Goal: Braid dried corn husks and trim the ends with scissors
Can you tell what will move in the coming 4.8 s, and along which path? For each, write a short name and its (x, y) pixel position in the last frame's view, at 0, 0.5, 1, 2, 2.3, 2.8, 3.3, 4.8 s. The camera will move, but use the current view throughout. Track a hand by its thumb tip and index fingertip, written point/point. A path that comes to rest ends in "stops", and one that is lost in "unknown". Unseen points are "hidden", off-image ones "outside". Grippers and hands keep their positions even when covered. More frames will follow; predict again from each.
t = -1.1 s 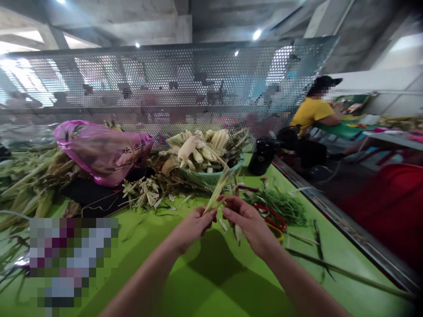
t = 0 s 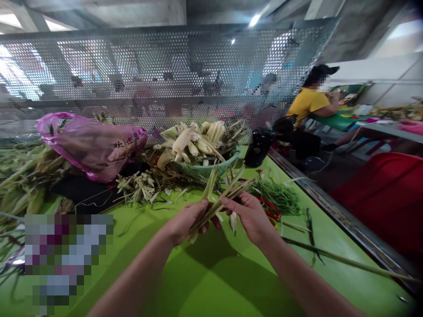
pale green corn husk strip bundle: (213, 208) (216, 208) (211, 200) (200, 191) (196, 188) (168, 173) (131, 168) (202, 183)
cream corn husk strip bundle: (233, 219) (233, 219) (233, 219) (229, 209) (233, 207) (229, 194) (166, 184) (173, 185)
left hand: (209, 201)/(221, 215) (214, 206)/(221, 219) (217, 205)/(218, 208) (204, 197)/(208, 201) (201, 195)/(205, 198) (172, 176)/(181, 182) (132, 165)/(146, 168) (204, 192)/(209, 198)
right hand: (222, 198)/(223, 200) (219, 201)/(222, 206) (222, 197)/(218, 191) (224, 197)/(234, 184) (230, 199)/(234, 180) (224, 189)/(232, 169) (177, 191)/(168, 179) (212, 181)/(210, 183)

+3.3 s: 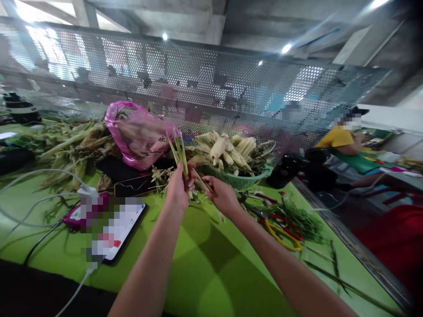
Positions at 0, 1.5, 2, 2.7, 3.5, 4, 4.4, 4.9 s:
pale green corn husk strip bundle: (181, 163) (243, 192) (246, 196) (249, 199) (237, 208) (241, 203) (216, 193) (214, 193)
cream corn husk strip bundle: (202, 184) (221, 201) stops
left hand: (183, 161)/(194, 166) (245, 201)/(245, 207) (244, 201)/(242, 207) (242, 202)/(239, 214) (248, 205)/(243, 211) (246, 204)/(247, 214) (217, 181)/(219, 184) (211, 179)/(212, 181)
right hand: (208, 193)/(202, 180) (256, 192)/(250, 193) (253, 195)/(252, 195) (260, 192)/(256, 194) (247, 204)/(243, 199) (246, 202)/(243, 202) (238, 200)/(235, 196) (225, 215)/(221, 211)

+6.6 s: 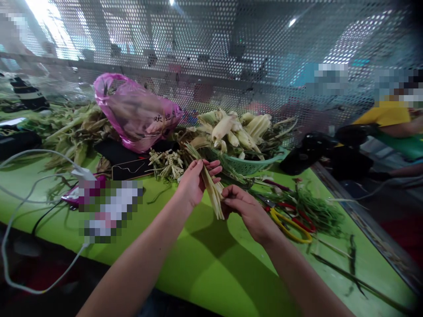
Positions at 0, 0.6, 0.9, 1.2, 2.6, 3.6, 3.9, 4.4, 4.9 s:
tangled green raffia twine: (319, 211) (319, 211) (319, 211) hidden (339, 216) (339, 220) (320, 190) (361, 227) (353, 227)
left hand: (203, 161)/(205, 163) (205, 162)/(208, 164) (210, 164)/(211, 166) (217, 164)/(215, 170) (217, 163)/(215, 170) (216, 162)/(213, 170) (215, 161)/(213, 169) (216, 163)/(213, 170) (220, 167)/(217, 173)
right hand: (225, 200)/(224, 198) (226, 198)/(227, 193) (257, 184)/(254, 183) (288, 185)/(284, 185) (377, 195)/(380, 187) (258, 165)/(258, 172) (308, 159)/(299, 163) unknown

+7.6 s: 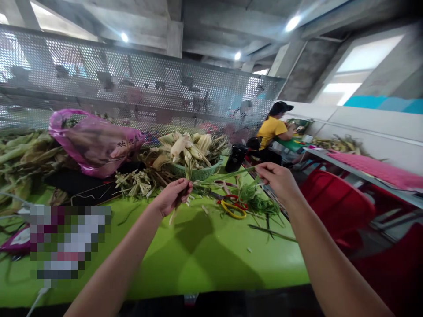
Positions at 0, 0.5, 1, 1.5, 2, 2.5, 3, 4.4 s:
pale green corn husk strip bundle: (182, 189) (181, 190) (174, 191) (177, 189) (180, 197) (167, 186) (178, 190) (193, 195)
tangled green raffia twine: (254, 194) (233, 195) (245, 193) (246, 192) (245, 192) (261, 201) (245, 191) (246, 193)
left hand: (191, 181)/(191, 188) (190, 183)/(189, 189) (181, 180)/(183, 186) (185, 183)/(186, 187) (189, 185)/(188, 191) (175, 177)/(174, 181) (186, 184)/(185, 190) (195, 194)/(195, 202)
right hand: (255, 167)/(255, 170) (223, 184)/(219, 175) (196, 188)/(199, 190) (199, 188)/(200, 190) (200, 187)/(200, 189) (226, 186)/(225, 188) (189, 198)/(187, 193) (196, 190)/(196, 193)

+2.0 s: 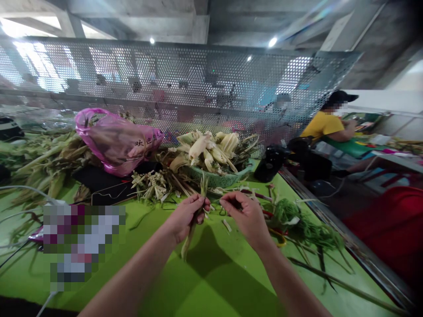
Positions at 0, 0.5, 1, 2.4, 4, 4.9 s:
pale green corn husk strip bundle: (196, 210) (181, 195) (194, 201) (212, 208) (202, 213) (179, 187)
tangled green raffia twine: (292, 218) (314, 231) (291, 217) (293, 219) (294, 220) (299, 222)
left hand: (208, 197)/(207, 203) (191, 185)/(190, 190) (204, 194)/(203, 202) (215, 207)/(215, 218) (209, 218)/(210, 226) (182, 179)/(182, 181)
right hand: (222, 201)/(222, 203) (256, 200)/(256, 202) (207, 213)/(205, 205) (216, 203)/(216, 206) (219, 210)/(218, 216) (240, 202)/(239, 206)

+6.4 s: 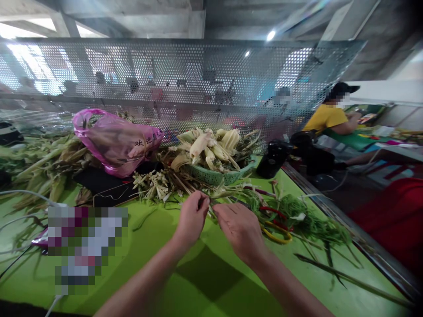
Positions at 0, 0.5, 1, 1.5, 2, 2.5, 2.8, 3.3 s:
pale green corn husk strip bundle: (208, 203) (216, 215) (195, 193) (203, 197) (211, 199) (214, 201) (220, 204) (221, 207)
left hand: (207, 200)/(207, 207) (216, 217)/(221, 221) (202, 188)/(203, 190) (208, 194)/(207, 197) (212, 200)/(213, 201) (214, 201)/(214, 206) (215, 202)/(217, 205) (212, 215)/(224, 208)
right hand: (218, 210)/(215, 217) (224, 210)/(224, 214) (213, 215)/(211, 224) (221, 208)/(218, 190) (214, 203)/(216, 202) (218, 200)/(218, 203) (225, 197)/(230, 205) (223, 202)/(230, 210)

